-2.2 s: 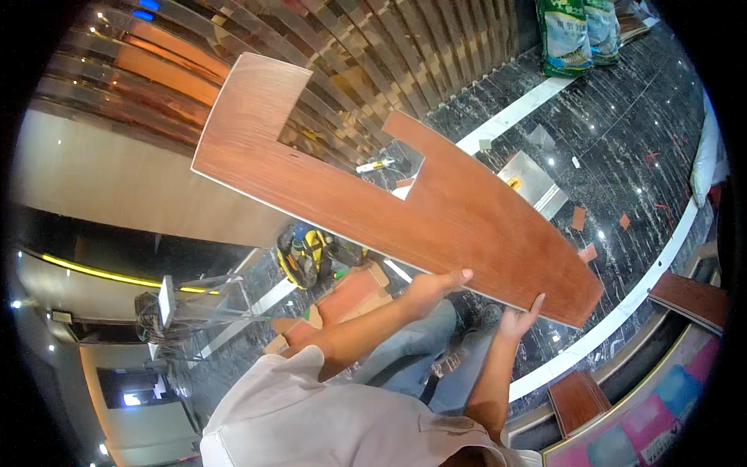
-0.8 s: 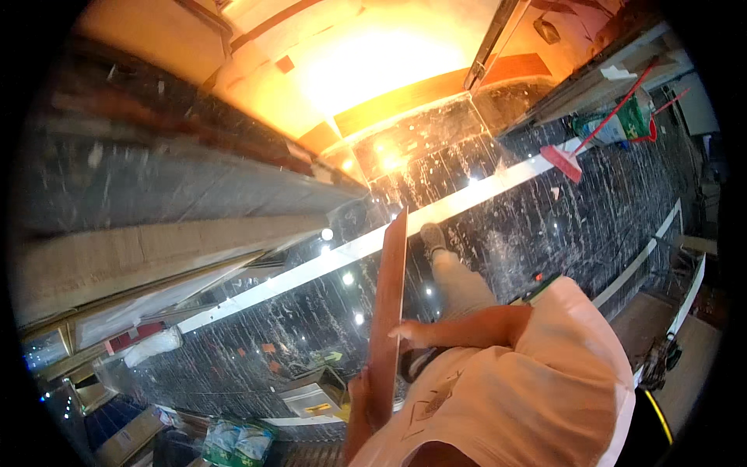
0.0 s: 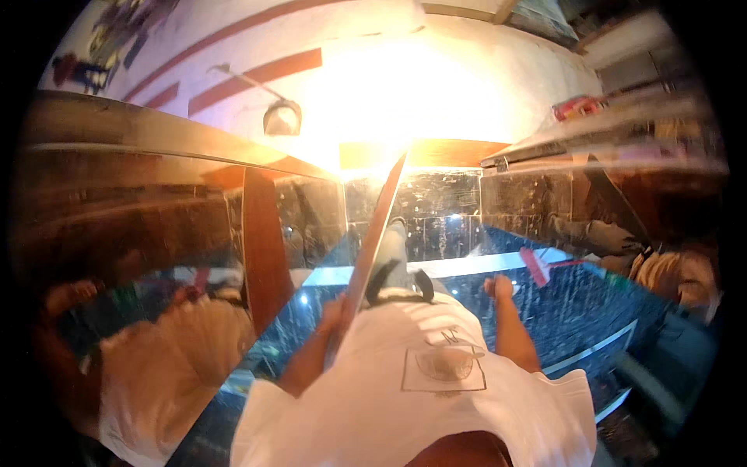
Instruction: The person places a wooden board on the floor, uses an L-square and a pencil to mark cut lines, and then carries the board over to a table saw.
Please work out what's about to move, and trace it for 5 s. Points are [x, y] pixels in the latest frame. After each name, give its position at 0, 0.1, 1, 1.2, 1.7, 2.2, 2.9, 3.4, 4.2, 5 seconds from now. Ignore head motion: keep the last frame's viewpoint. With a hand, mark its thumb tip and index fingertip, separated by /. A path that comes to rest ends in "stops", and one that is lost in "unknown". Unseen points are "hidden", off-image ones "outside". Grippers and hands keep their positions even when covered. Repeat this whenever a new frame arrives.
notched reddish-brown wooden board: [363, 266] [360, 254] [384, 150] [379, 133] [335, 69] [246, 5] [171, 28] [138, 82] [172, 138] [212, 163]
left hand: [348, 295]/[343, 303] [349, 284]/[345, 296] [391, 163]/[387, 172] [377, 139]/[388, 157] [320, 77]/[336, 88] [233, 15]/[234, 26] [204, 25]/[215, 32] [164, 86]/[170, 89] [219, 133]/[223, 131] [265, 161]/[267, 161]
right hand: [494, 274]/[489, 276] [500, 279]/[496, 281] [461, 17]/[461, 21] outside outside/[310, 0] outside [162, 23]/[158, 31] [133, 75]/[133, 81] [155, 136]/[157, 139] [191, 158]/[192, 160]

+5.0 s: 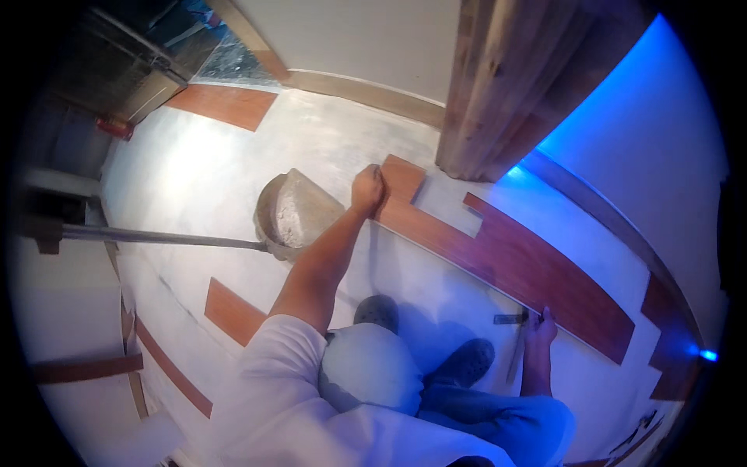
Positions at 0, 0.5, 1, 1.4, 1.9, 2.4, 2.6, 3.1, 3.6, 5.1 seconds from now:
notched reddish-brown wooden board: [504, 251] [506, 246] [495, 246] [510, 259] [516, 252] [517, 245] [520, 250] [509, 235] [509, 232] [500, 230]
left hand: [378, 169]/[379, 171] [378, 174]/[379, 174] [370, 179]/[370, 176] [362, 172]/[363, 168] [358, 168]/[361, 164] [361, 161]/[364, 159] [366, 162]/[369, 160] [382, 161]/[385, 157] [393, 169]/[394, 165] [365, 195]/[368, 172]
right hand: [546, 308]/[546, 305] [546, 302]/[546, 299] [530, 295]/[526, 293] [526, 295]/[522, 292] [530, 292]/[526, 290] [530, 282]/[528, 282] [535, 287]/[532, 286] [547, 283]/[546, 284] [552, 285]/[547, 291] [542, 282]/[535, 290]

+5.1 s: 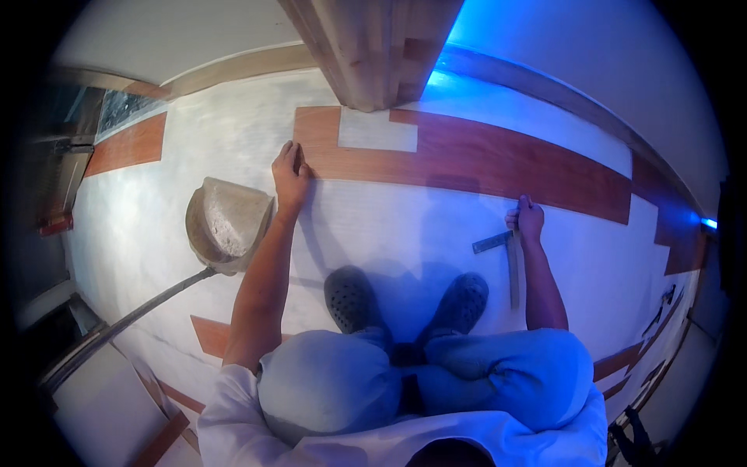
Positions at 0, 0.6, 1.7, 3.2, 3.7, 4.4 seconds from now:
red pencil: hidden hidden hidden [555, 213] [544, 216] [523, 221]
left hand: [302, 167]/[296, 143] [310, 168]/[298, 144] [321, 181]/[304, 145] [324, 181]/[304, 142] unknown
right hand: [524, 195]/[519, 204] [525, 194]/[520, 205] [524, 195]/[519, 206] [545, 207]/[539, 205] [522, 240]/[529, 238] [525, 220]/[519, 216]

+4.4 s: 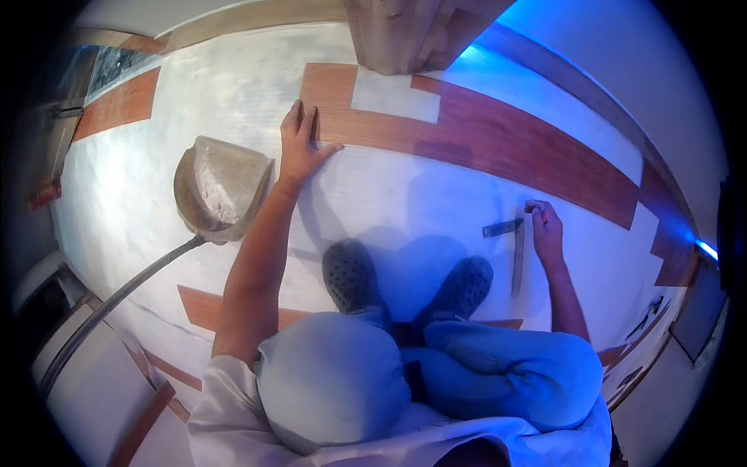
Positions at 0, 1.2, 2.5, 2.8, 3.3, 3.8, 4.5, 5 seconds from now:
metal L-square: [519, 242] [519, 242] [496, 195] [477, 178] [467, 179] [444, 184] [433, 191] [424, 197]
red pencil: [535, 210] [403, 131] [508, 210] [490, 189] [481, 191] [469, 200] [479, 207] [459, 196]
left hand: [338, 146]/[314, 105] [342, 145]/[315, 110] [335, 138]/[315, 110] [333, 131]/[315, 110] [390, 164]/[388, 141] [441, 200]/[433, 177] [408, 202]/[406, 178] [404, 213]/[409, 197]
right hand: [536, 209]/[531, 204] [383, 127]/[386, 127] [500, 214]/[507, 199] [488, 193]/[488, 176] [479, 195]/[481, 179] [462, 202]/[464, 184] [469, 212]/[470, 193] [456, 200]/[455, 182]

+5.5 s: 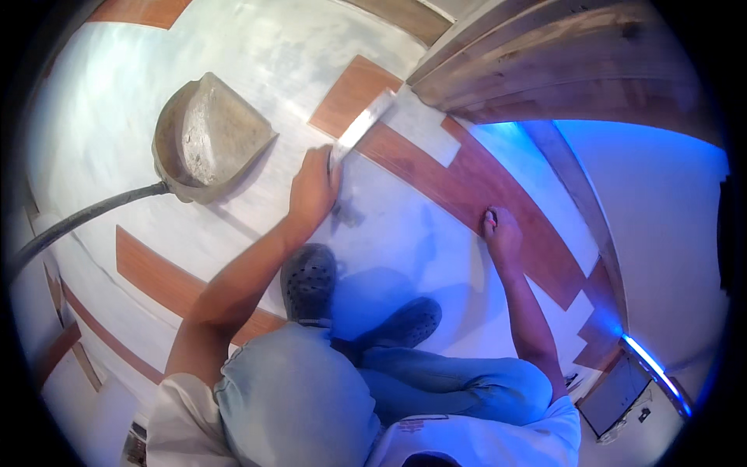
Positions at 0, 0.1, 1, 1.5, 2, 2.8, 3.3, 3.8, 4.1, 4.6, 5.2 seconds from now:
metal L-square: [351, 135] [353, 122] [391, 86] [390, 93] [381, 91] [361, 123] stops
red pencil: hidden hidden hidden hidden hidden hidden hidden hidden [450, 188] [439, 195] [392, 146]
left hand: [339, 166]/[334, 149] [347, 143]/[339, 128] [386, 105]/[379, 95] [389, 107]/[381, 96] [376, 108]/[369, 91] [355, 145]/[347, 126] stops
right hand: [490, 214]/[492, 210] [493, 211]/[496, 208] [496, 212]/[498, 212] [496, 212]/[497, 212] [492, 211]/[494, 211] [494, 211]/[496, 211] [494, 210]/[496, 210] [492, 204]/[493, 203] [462, 186]/[454, 185] [449, 192]/[438, 199] [379, 139]/[386, 135]

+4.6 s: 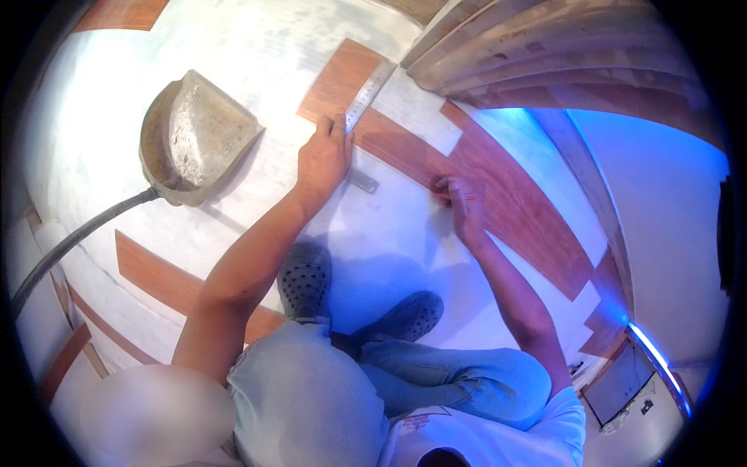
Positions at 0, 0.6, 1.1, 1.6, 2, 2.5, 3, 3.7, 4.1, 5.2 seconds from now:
red pencil: [444, 187] [391, 135] [384, 131] [382, 132] [385, 134] [402, 144] [398, 148] [403, 151] [411, 154] [380, 131]
right hand: [454, 184]/[442, 190] [377, 128]/[384, 123] [374, 122]/[383, 118] [374, 123]/[382, 123] [378, 125]/[384, 123] [393, 135]/[399, 136] [392, 138]/[399, 136] [398, 139]/[405, 138] [406, 143]/[413, 142] [375, 123]/[384, 121]

